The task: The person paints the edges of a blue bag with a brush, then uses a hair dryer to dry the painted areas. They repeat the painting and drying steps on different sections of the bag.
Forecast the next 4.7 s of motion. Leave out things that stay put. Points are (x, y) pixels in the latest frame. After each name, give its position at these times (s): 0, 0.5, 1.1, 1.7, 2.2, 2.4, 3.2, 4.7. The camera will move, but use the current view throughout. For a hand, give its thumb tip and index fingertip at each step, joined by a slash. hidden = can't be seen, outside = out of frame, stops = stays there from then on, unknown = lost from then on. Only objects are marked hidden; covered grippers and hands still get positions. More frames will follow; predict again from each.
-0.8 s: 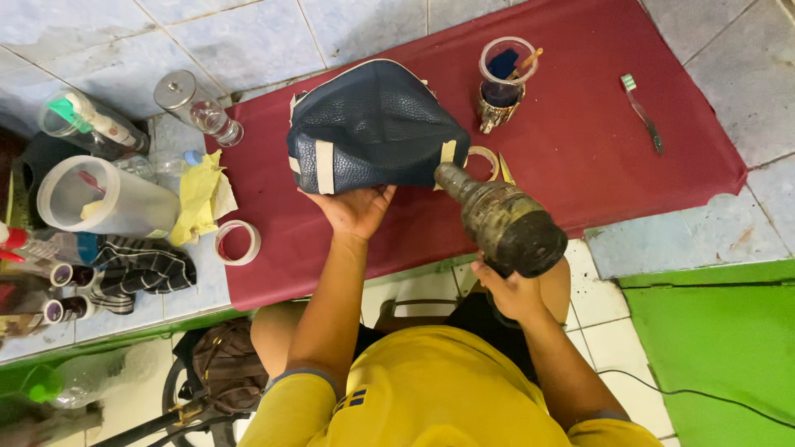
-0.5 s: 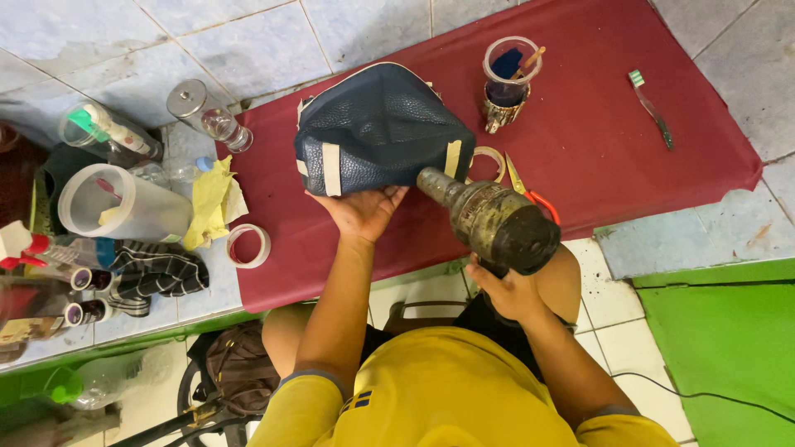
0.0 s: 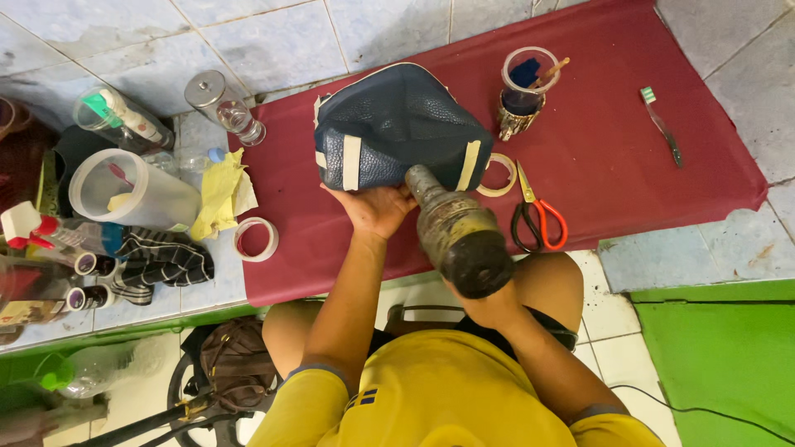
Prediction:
navy blue leather bag: (400, 132) (399, 131) (403, 127) (408, 129) (405, 130) (406, 129) (405, 128) (383, 125)
worn grey hair dryer: (456, 233) (423, 235) (521, 226) (512, 241) (487, 235) (455, 239) (498, 234) (609, 162)
left hand: (324, 185)/(392, 156) (324, 189)/(365, 152) (325, 178)/(394, 153) (330, 179)/(398, 155) (330, 178)/(393, 156) (331, 182)/(381, 153) (329, 178)/(397, 155) (301, 166)/(388, 148)
right hand: (446, 278)/(461, 277) (443, 278)/(455, 267) (490, 270)/(496, 263) (478, 287)/(484, 277) (463, 286)/(471, 289) (426, 289)/(442, 276) (468, 282)/(482, 273) (566, 195)/(599, 179)

